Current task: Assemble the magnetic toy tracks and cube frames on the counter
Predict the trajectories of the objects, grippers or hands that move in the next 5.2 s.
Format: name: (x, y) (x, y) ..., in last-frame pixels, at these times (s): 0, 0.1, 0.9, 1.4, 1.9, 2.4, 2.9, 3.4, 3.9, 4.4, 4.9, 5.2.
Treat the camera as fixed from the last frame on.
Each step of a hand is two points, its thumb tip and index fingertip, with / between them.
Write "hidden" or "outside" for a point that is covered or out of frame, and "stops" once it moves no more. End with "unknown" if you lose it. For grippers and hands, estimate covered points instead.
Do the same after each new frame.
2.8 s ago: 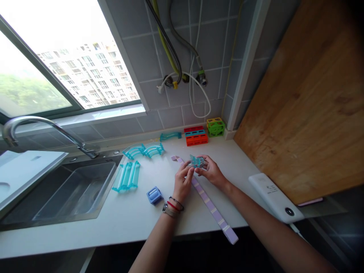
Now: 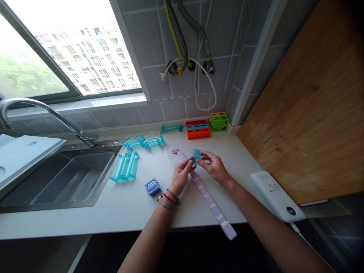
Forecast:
small teal track piece: (196, 156) (196, 156) (194, 159) (192, 160) (196, 168) (207, 153) (208, 151) (219, 139) (220, 134) stops
purple snake puzzle: (205, 194) (205, 194) (205, 194) (205, 194) (205, 194) (205, 194) (205, 194) (205, 194) (205, 194) (205, 194) (205, 190) (203, 181)
left hand: (193, 162)/(195, 157) (194, 162)/(195, 158) (194, 163)/(200, 165) (193, 164)/(197, 170) (199, 173)/(199, 176) (190, 165)/(193, 161) (201, 174)/(201, 173) (197, 167)/(199, 169) (194, 167)/(198, 168) (191, 176)/(200, 169) (183, 207)/(191, 198) (152, 191)/(151, 178)
right hand: (197, 160)/(198, 153) (197, 160)/(197, 153) (194, 169)/(194, 154) (194, 172)/(191, 156) (199, 171)/(196, 164) (207, 158)/(209, 150) (204, 157)/(202, 143) (220, 146)/(215, 134) (221, 139)/(217, 131) (193, 168)/(198, 168) (224, 215)/(224, 210) (217, 202)/(216, 194)

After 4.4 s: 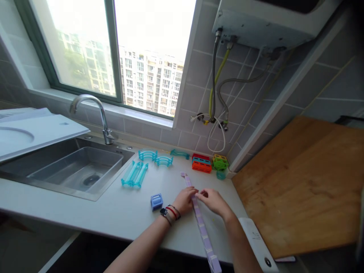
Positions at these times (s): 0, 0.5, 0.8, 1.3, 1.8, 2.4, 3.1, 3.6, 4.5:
blue toy block: (156, 201) (156, 201) (154, 197) (167, 189) (188, 183) (183, 162) (186, 160) stops
purple snake puzzle: (199, 216) (201, 217) (201, 209) (204, 216) (204, 216) (204, 216) (204, 216) (197, 212) (186, 215)
left hand: (190, 201)/(200, 197) (182, 227)/(191, 219) (157, 202)/(160, 190) (170, 194)/(170, 182) (190, 189)/(190, 179) (184, 164)/(183, 158) (186, 162)/(191, 157) (174, 186)/(177, 183) (171, 179)/(175, 173)
right hand: (197, 194)/(199, 196) (213, 248)/(214, 243) (208, 233)/(209, 226) (220, 213)/(216, 215) (217, 220)/(214, 222) (219, 217)/(215, 222) (219, 215)/(216, 220) (202, 220)/(201, 215) (177, 180)/(171, 183)

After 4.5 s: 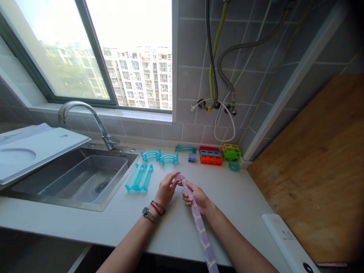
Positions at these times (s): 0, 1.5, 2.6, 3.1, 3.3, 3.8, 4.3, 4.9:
purple snake puzzle: (198, 220) (207, 212) (212, 218) (209, 217) (208, 216) (208, 214) (208, 217) (212, 218)
left hand: (178, 180)/(181, 173) (190, 177)/(189, 174) (188, 182)/(187, 176) (192, 181)/(193, 176) (192, 180)/(192, 176) stops
right hand: (185, 180)/(178, 185) (196, 176)/(190, 183) (191, 180)/(187, 188) (193, 177)/(189, 185) (192, 180)/(187, 184) (195, 176)/(188, 181) (195, 177)/(191, 181) (195, 178)/(191, 184)

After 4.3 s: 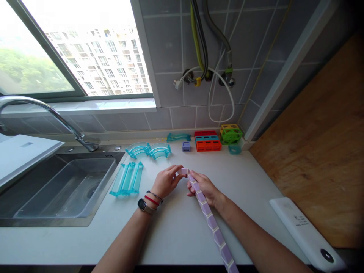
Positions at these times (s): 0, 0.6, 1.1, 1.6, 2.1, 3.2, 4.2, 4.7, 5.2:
purple snake puzzle: (209, 217) (213, 216) (212, 216) (214, 217) (214, 218) (216, 223) (214, 219) (217, 224) (199, 201)
left hand: (185, 176)/(186, 170) (184, 174)/(184, 168) (186, 176)/(185, 171) (184, 176)/(184, 170) (185, 174)/(185, 169) (175, 173)/(186, 176) (189, 170)/(185, 172) (177, 174)/(182, 173) (155, 150)/(165, 149)

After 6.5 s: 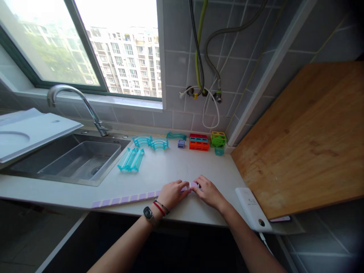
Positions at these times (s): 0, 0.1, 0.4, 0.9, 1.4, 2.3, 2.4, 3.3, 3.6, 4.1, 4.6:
purple snake puzzle: (148, 196) (148, 196) (147, 196) (151, 195) (153, 193) (152, 195) (153, 195) (165, 194) (184, 191) (183, 186) (176, 185)
left hand: (190, 192)/(188, 188) (191, 192)/(189, 189) (191, 195)/(191, 190) (191, 196)/(191, 190) (192, 201)/(191, 195) (202, 196)/(198, 199) (203, 196)/(200, 200) (211, 199)/(210, 190) (183, 197)/(183, 189) (179, 193)/(178, 186) (170, 192)/(170, 185)
right hand: (191, 189)/(192, 187) (191, 186)/(193, 187) (194, 183)/(196, 185) (201, 188)/(202, 197) (200, 201)/(200, 197) (203, 200)/(203, 191) (205, 199)/(204, 192) (214, 197)/(210, 191) (235, 190)/(232, 189) (188, 183)/(185, 183) (210, 177)/(206, 176)

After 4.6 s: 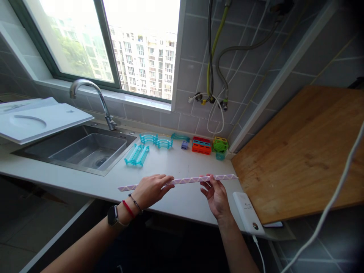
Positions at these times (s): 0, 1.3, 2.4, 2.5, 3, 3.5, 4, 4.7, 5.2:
purple snake puzzle: (179, 181) (195, 162) (199, 158) stops
bunch of straight teal tracks: (137, 155) (137, 155) (137, 155) (137, 155) (137, 155) (137, 155) (141, 155) (181, 166) (169, 159)
straight teal track: hidden hidden hidden hidden hidden hidden hidden (185, 168) (195, 164)
left hand: (173, 186)/(174, 181) (187, 162)/(191, 161) (163, 209)/(171, 197) (159, 214)/(169, 201) (165, 223)/(170, 203) (144, 162)/(144, 158) (145, 158)/(141, 158) (180, 170)/(176, 175) (166, 160)/(167, 160)
right hand: (212, 177)/(207, 176) (208, 202)/(204, 200) (205, 202)/(201, 202) (203, 202)/(200, 202) (202, 203)/(200, 203) (202, 202)/(199, 202) (202, 203)/(198, 201) (183, 164)/(182, 171) (193, 169)/(194, 169)

